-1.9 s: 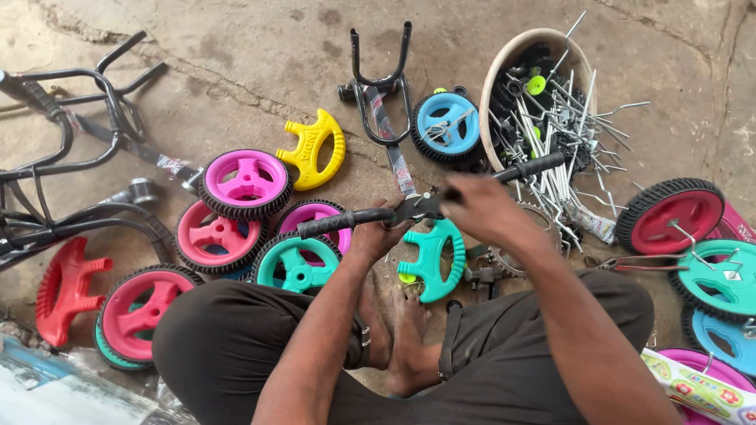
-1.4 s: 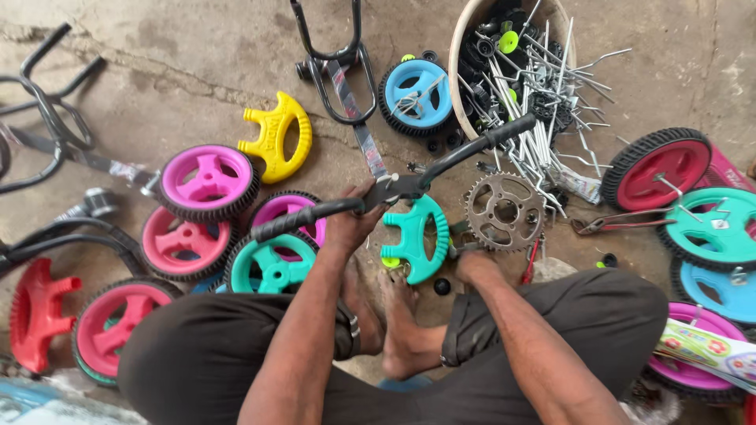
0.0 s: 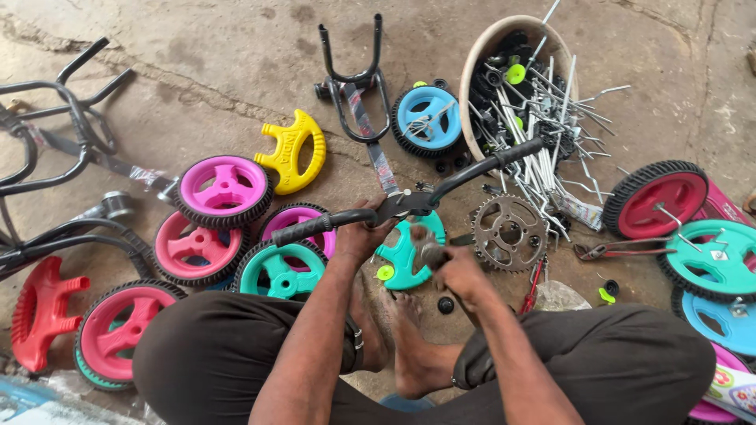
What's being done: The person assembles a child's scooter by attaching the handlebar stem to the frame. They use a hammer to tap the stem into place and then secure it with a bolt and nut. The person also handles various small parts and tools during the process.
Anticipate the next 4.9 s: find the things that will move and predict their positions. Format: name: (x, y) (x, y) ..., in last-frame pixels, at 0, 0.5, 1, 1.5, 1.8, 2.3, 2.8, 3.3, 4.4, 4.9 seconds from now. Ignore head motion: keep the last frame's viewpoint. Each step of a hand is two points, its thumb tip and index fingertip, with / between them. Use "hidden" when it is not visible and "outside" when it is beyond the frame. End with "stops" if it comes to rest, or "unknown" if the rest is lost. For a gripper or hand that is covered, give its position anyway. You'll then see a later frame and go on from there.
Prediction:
black handlebar with fork: (408, 204) (405, 206) (400, 201) (404, 206) (392, 215) (413, 201) (414, 198) (408, 187) (421, 191) (413, 194)
black scooter frame with stickers: (370, 138) (369, 140) (365, 136) (369, 135) (373, 131) (373, 131) (373, 131) (373, 131) (382, 128) (375, 124)
hammer with wooden handle: (449, 277) (442, 209) (448, 239) (434, 288) (434, 288) (433, 285) (417, 264) (457, 241) (477, 213) (468, 218)
left hand: (395, 223)/(385, 196) (395, 222)/(384, 195) (394, 223)/(382, 195) (396, 232)/(385, 204) (394, 234)/(381, 204) (392, 214)/(392, 198) (396, 213)/(387, 191) (391, 207)/(385, 195) (402, 209)/(399, 188) (398, 212)/(391, 189)
right hand: (435, 275)/(429, 263) (433, 220)/(444, 183) (430, 255)/(440, 241) (412, 234)/(422, 214) (403, 203)/(407, 197) (434, 290)/(444, 276) (426, 281)/(430, 270) (443, 253)/(443, 234) (468, 201)/(472, 196) (456, 203)/(451, 193)

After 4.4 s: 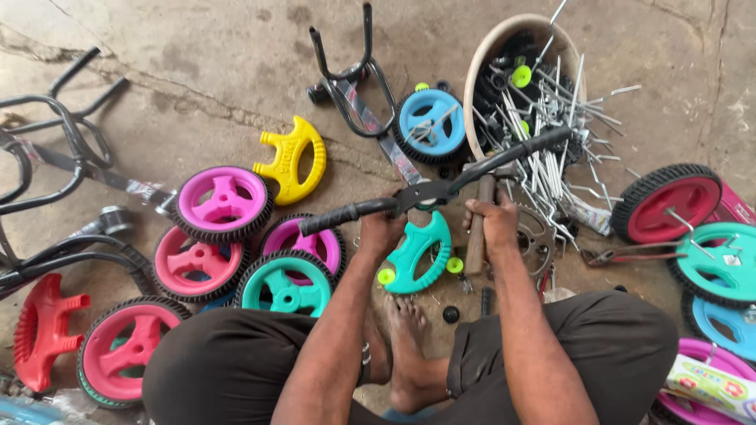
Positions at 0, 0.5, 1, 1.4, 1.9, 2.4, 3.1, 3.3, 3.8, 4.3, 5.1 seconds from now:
black handlebar with fork: (423, 195) (415, 199) (412, 202) (399, 205) (407, 201) (396, 202) (397, 197) (390, 193) (398, 201) (407, 202) (405, 195)
black scooter frame with stickers: (380, 135) (374, 130) (373, 136) (373, 134) (369, 123) (364, 124) (352, 142) (352, 142) (362, 132) (372, 131) (361, 118)
hammer with wooden handle: (481, 218) (472, 223) (478, 261) (435, 219) (438, 208) (423, 213) (431, 306) (433, 303) (446, 289) stops
left hand: (404, 214)/(400, 192) (400, 218)/(392, 193) (399, 217)/(391, 199) (402, 219)/(396, 202) (406, 220)/(395, 212) (402, 216)/(396, 205) (390, 212)/(380, 203) (381, 209)/(373, 195) (385, 212)/(380, 191) (392, 217)/(387, 200) (388, 211)/(381, 196)
right hand: (471, 204)/(475, 199) (459, 206)/(453, 196) (461, 267)/(472, 230) (425, 236)/(442, 195) (431, 225)/(447, 189) (422, 226)/(433, 186) (417, 291)/(419, 291) (432, 270)/(444, 270) (395, 188)/(400, 178) (392, 191)/(391, 188) (383, 175)/(388, 180)

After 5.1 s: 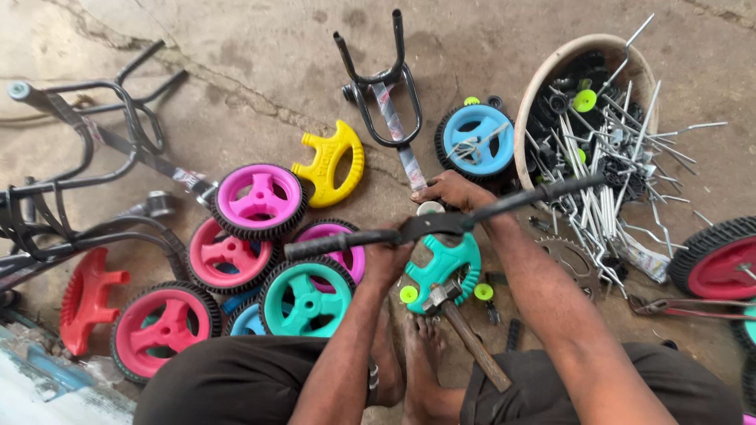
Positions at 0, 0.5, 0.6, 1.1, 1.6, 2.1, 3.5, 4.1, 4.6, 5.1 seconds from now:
black scooter frame with stickers: (399, 142) (404, 153) (404, 153) (402, 156) (402, 153) (401, 153) (392, 159) stops
left hand: (416, 239)/(410, 223) (432, 250)/(421, 214) (432, 253)/(422, 213) (434, 247)/(422, 213) (434, 248)/(422, 213) (431, 245)/(417, 214) (435, 244)/(425, 215) stops
right hand: (416, 199)/(421, 204) (420, 207)/(420, 208) (419, 206)/(421, 209) (417, 206)/(424, 216) (417, 205)/(420, 213) (472, 193)/(471, 182) (459, 210)/(461, 209) (457, 214)/(458, 215) (457, 212)/(456, 213) (456, 209)/(452, 208)

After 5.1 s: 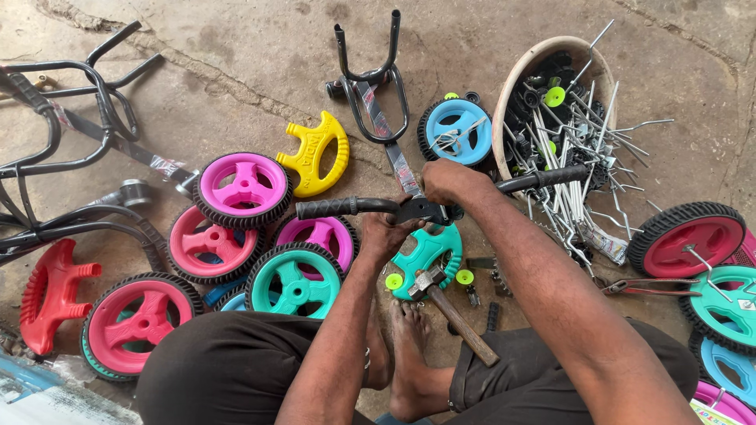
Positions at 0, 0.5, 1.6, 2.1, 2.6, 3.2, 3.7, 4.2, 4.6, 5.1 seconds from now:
right hand: (440, 194)/(436, 195) (428, 183)/(420, 180) (438, 193)/(436, 195) (426, 185)/(415, 174) (424, 204)/(420, 195) (440, 192)/(436, 186) (428, 193)/(431, 190) (417, 190)/(424, 182) (441, 205)/(440, 200) (425, 211)/(428, 204)

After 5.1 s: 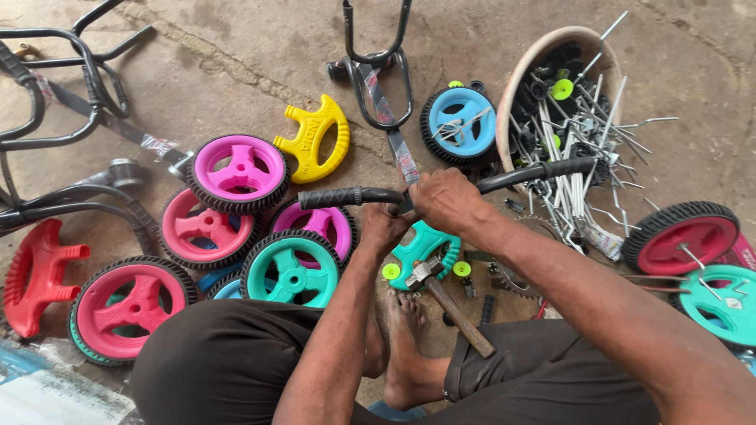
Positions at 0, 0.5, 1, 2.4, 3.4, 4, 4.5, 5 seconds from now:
hammer with wooden handle: (448, 305) (448, 305) (441, 290) (458, 217) (458, 237) (393, 306) (398, 294) (398, 294)
teal plastic backrest: (425, 249) (425, 249) (425, 249) (425, 249) (425, 249) (425, 249) (432, 252) (434, 263)
left hand: (423, 214)/(415, 191) (422, 215)/(409, 208) (422, 215)/(414, 189) (418, 217)/(410, 190) (412, 224)/(403, 206) (410, 214)/(401, 187) (408, 217)/(399, 189) (410, 213)/(402, 209)
right hand: (424, 202)/(428, 196) (431, 207)/(431, 187) (445, 311)/(451, 294) (451, 244)/(464, 204) (454, 268)/(466, 238) (381, 314)/(383, 303) (435, 287)/(432, 279) (413, 292)/(413, 275)

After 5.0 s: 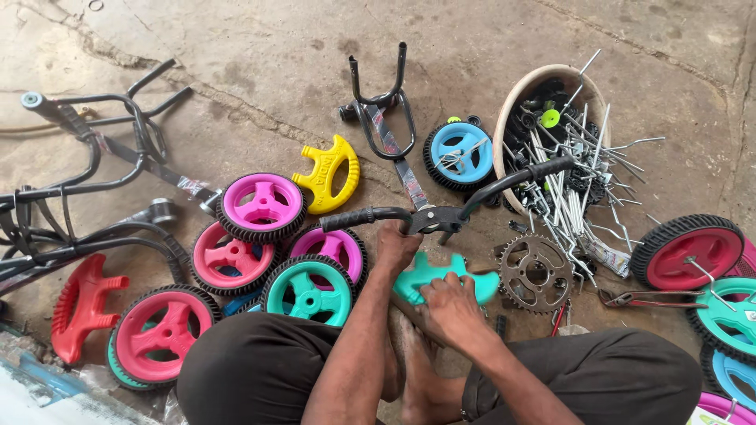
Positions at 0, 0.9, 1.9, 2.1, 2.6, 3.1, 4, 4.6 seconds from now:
black handlebar with fork: (435, 220) (494, 185) (482, 158) (480, 158) (468, 181) (462, 177) (469, 178) (475, 187)
black scooter frame with stickers: (396, 156) (468, 261) (445, 293) (436, 299) (439, 302) (435, 300) (440, 308) (441, 317)
teal plastic backrest: (443, 281) (640, 420) stops
left hand: (418, 235)/(411, 232) (463, 172)/(465, 174) (441, 192)/(452, 184) (431, 180)/(448, 179) (432, 168)/(454, 158) (443, 171)/(458, 172) (452, 172)/(426, 171) (460, 184)/(481, 181)
right hand: (424, 308)/(423, 293) (627, 322)/(621, 302) (461, 220)/(449, 216) (458, 225)/(447, 219) (483, 213)/(475, 207) (503, 197)/(485, 167) (484, 200)/(482, 168) (470, 225)/(476, 177)

